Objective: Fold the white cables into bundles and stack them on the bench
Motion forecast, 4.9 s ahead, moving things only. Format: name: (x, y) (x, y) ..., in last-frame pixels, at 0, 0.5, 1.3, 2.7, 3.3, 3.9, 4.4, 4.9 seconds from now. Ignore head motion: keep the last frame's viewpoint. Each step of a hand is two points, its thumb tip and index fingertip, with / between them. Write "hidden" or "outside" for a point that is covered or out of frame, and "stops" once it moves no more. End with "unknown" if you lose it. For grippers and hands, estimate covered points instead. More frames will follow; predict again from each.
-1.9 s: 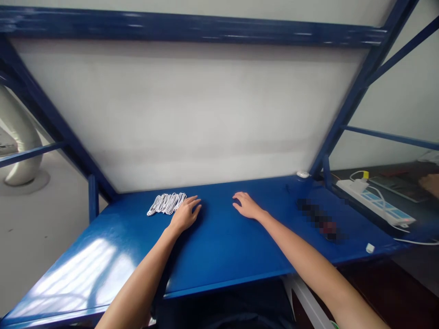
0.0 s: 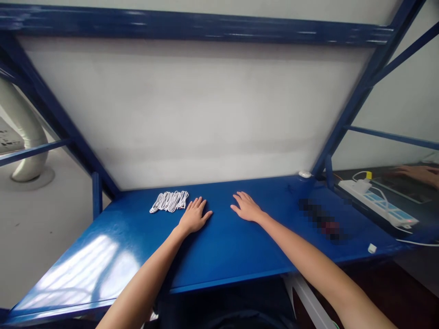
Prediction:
white cable: (184, 199) (184, 196) (190, 197) (225, 212) (227, 211) (226, 206) stops
left hand: (211, 211)/(206, 200) (201, 204)/(197, 197) (200, 207)/(196, 203) (223, 209)/(224, 209) (220, 207)/(221, 209) (197, 209)/(201, 207) (186, 209)/(189, 206) (192, 209)/(194, 206)
right hand: (231, 205)/(234, 195) (230, 207)/(233, 195) (230, 207)/(233, 195) (227, 205)/(226, 206) (237, 200)/(235, 199) (259, 197)/(260, 197) (270, 195)/(271, 198) (263, 196)/(264, 198)

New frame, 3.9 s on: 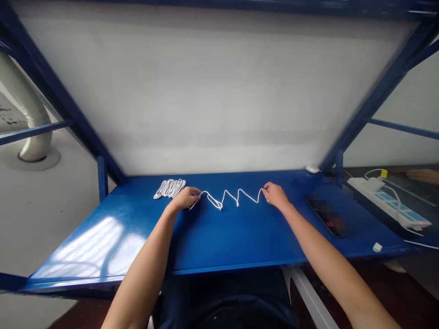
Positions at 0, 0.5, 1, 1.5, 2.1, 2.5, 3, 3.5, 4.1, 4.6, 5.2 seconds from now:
white cable: (229, 196) (230, 193) (229, 193) (228, 203) (232, 199) (232, 203) (236, 192) (240, 191) (241, 198) (243, 199) (238, 191)
left hand: (200, 198)/(203, 196) (189, 197)/(192, 194) (195, 197)/(197, 195) (227, 196)/(226, 195) (232, 205)/(228, 209) (231, 205)/(233, 207) (234, 194)/(236, 192) (241, 196)/(239, 190) (245, 197)/(243, 207) (248, 199)/(241, 210) (239, 192)/(236, 203)
right hand: (263, 189)/(263, 189) (274, 188)/(275, 191) (267, 189)/(268, 191) (234, 201)/(229, 202) (233, 204)/(234, 194) (236, 206)/(237, 209) (234, 194)/(237, 197) (238, 182)/(238, 191) (241, 184)/(235, 188) (240, 186)/(239, 194) (283, 187)/(285, 185)

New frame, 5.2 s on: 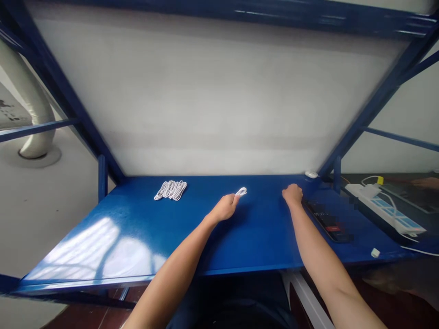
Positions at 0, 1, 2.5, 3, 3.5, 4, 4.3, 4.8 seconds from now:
white cable: (239, 194) (244, 204) (242, 205) (242, 203) (243, 202) (243, 205) stops
left hand: (240, 195)/(237, 206) (244, 208)/(237, 206) (245, 207)/(243, 211) (244, 203)/(239, 212) (243, 199)/(241, 210) (242, 204)/(240, 211) (244, 211)/(240, 208) (243, 209)/(240, 210)
right hand: (283, 192)/(284, 189) (240, 200)/(240, 198) (243, 201)/(240, 201) (244, 204)/(238, 204) (243, 203)/(240, 204) (243, 204)/(244, 207) (243, 203)/(243, 205) (246, 205)/(245, 209)

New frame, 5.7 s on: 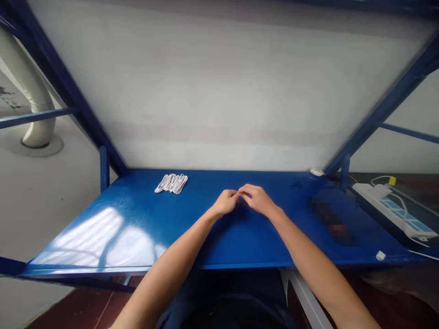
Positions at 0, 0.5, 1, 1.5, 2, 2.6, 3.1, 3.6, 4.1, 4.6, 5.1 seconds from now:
left hand: (240, 195)/(238, 201) (237, 190)/(237, 195) stops

